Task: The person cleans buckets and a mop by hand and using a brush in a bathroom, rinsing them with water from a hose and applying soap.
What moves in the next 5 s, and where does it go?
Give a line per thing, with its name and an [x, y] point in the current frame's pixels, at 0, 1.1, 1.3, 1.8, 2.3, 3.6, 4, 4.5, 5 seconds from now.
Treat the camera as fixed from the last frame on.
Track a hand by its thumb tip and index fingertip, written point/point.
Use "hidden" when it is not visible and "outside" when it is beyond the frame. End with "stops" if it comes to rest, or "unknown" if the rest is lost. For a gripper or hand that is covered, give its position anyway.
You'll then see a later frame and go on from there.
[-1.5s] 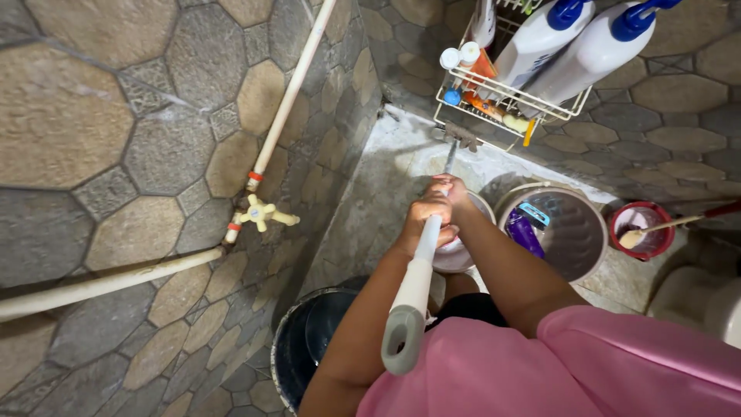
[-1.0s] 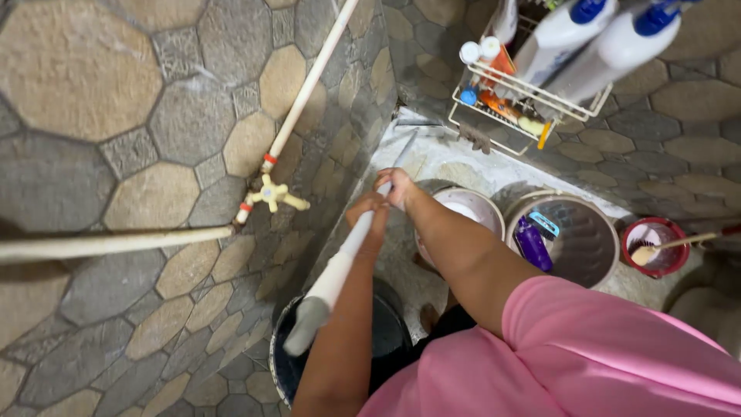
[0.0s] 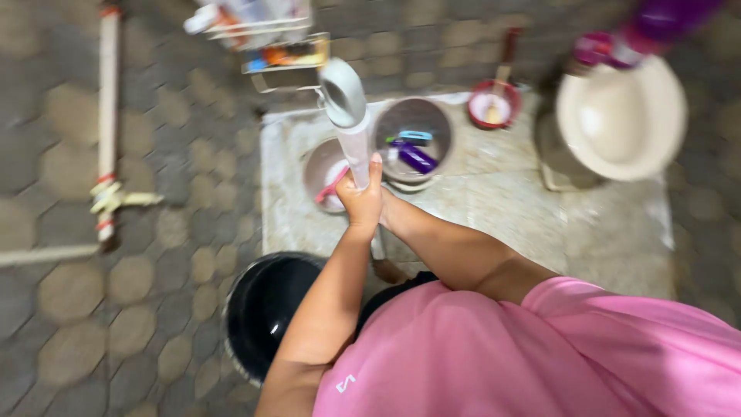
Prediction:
long-handled white floor brush: [368, 197] [733, 276] outside outside outside outside outside outside outside
left hand: [377, 158]/[376, 165] [722, 282]/[707, 276] [739, 347]/outside outside outside outside outside outside [726, 391]/[718, 376]
right hand: [359, 169]/[354, 181] [731, 364]/outside outside outside outside outside outside outside outside

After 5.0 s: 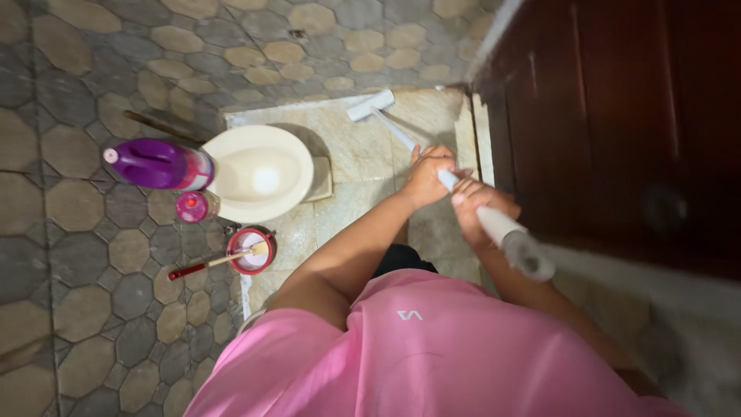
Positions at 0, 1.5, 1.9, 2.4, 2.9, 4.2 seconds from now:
long-handled white floor brush: [440, 173] [495, 219] [413, 245] [409, 220] [362, 179] [338, 208]
left hand: [464, 178]/[453, 181] [495, 226]/[493, 219] [423, 242]/[418, 238] [430, 228]/[429, 222] [370, 165]/[376, 162] [353, 159]/[338, 151]
right hand: [457, 196]/[471, 204] [497, 252]/[504, 260] [427, 282]/[439, 291] [417, 256]/[425, 264] [356, 200]/[354, 196] [351, 167]/[354, 170]

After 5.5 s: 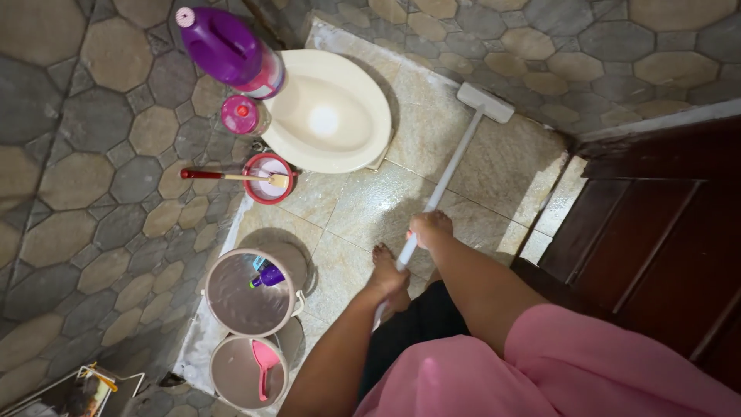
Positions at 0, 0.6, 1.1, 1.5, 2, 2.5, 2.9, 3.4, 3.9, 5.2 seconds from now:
long-handled white floor brush: [417, 235] [334, 215] [285, 136] [250, 104] [250, 74] [273, 93] [332, 115] [414, 103] [443, 114] [509, 69]
black plunger with wooden handle: [264, 23] [264, 23] [264, 23] [264, 23] [275, 30] [360, 27] [508, 79] [591, 184] [593, 221] hidden
left hand: [405, 271]/[398, 278] [323, 229]/[323, 229] [318, 153]/[305, 142] [263, 83]/[282, 94] [264, 51]/[282, 62] [308, 81]/[308, 91] [385, 101]/[379, 109] [459, 89]/[456, 103] [494, 119]/[479, 122] [560, 79]/[544, 63]
right hand: [417, 217]/[422, 213] [348, 189]/[347, 190] [338, 149]/[336, 141] [320, 89]/[300, 87] [258, 13]/[264, 14] [396, 22]/[396, 18] [539, 90]/[540, 84] [615, 165]/[616, 162] [559, 146]/[572, 110] [573, 72]/[590, 71]

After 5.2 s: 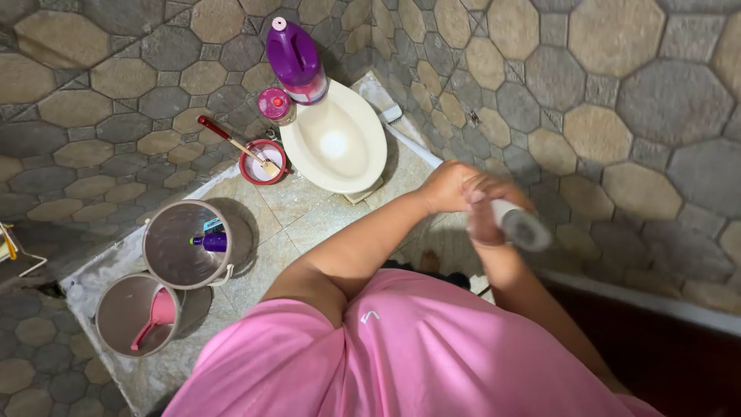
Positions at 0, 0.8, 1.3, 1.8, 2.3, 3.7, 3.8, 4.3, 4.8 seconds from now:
long-handled white floor brush: [452, 176] [482, 167] [484, 159] [447, 142] [430, 143] [165, 406] [176, 395] [225, 391] [265, 353]
left hand: [483, 200]/[479, 186] [506, 187]/[506, 179] [504, 180]/[507, 169] [473, 158]/[466, 155] [452, 145]/[438, 145] outside [150, 415]/outside [217, 348]/[228, 358] [271, 301]/[275, 314]
right hand: [473, 194]/[482, 199] [514, 180]/[516, 185] [526, 174]/[529, 182] [471, 160]/[476, 163] [437, 162]/[446, 165] [217, 388]/[192, 391] [218, 393]/[190, 396] outside/[248, 399] [275, 358]/[279, 343]

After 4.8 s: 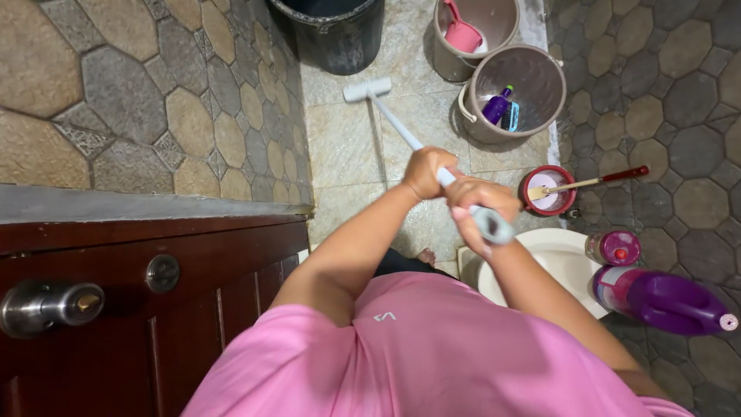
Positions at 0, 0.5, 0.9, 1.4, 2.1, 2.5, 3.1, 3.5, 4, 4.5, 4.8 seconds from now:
long-handled white floor brush: [434, 166] [392, 170] [406, 177] [392, 147] [315, 59] [301, 21] outside outside outside outside outside
left hand: [460, 176]/[446, 174] [423, 177]/[412, 179] [437, 195]/[416, 197] [417, 173]/[407, 172] [325, 54]/[307, 46] outside outside outside outside outside outside
right hand: [454, 202]/[463, 211] [428, 211]/[437, 216] [428, 244]/[436, 250] [408, 206]/[414, 210] [371, 134]/[381, 88] [333, 78]/[337, 50] outside outside outside outside [460, 9]/[468, 20]

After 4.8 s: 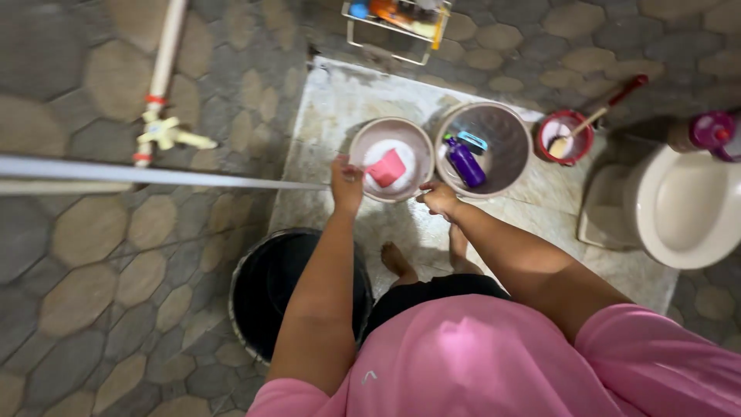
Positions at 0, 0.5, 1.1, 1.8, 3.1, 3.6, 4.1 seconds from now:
small purple bottle with green cap: [464, 163] [464, 163] [464, 163] [461, 161] [481, 165] [612, 207] [553, 201]
blue scrub brush: [471, 141] [471, 141] [470, 147] [454, 148] [422, 191] [550, 179] [543, 192]
left hand: [360, 171]/[346, 157] [441, 178]/[442, 170] [453, 165]/[454, 158] [463, 158]/[453, 155] [431, 202]/[419, 191] [550, 190]/[541, 174] [540, 197]/[536, 190]
right hand: [418, 199]/[422, 189] [477, 167]/[479, 161] [470, 169]/[468, 161] [460, 169]/[468, 158] [463, 173]/[492, 170] [591, 201]/[626, 225] [531, 200]/[559, 210]

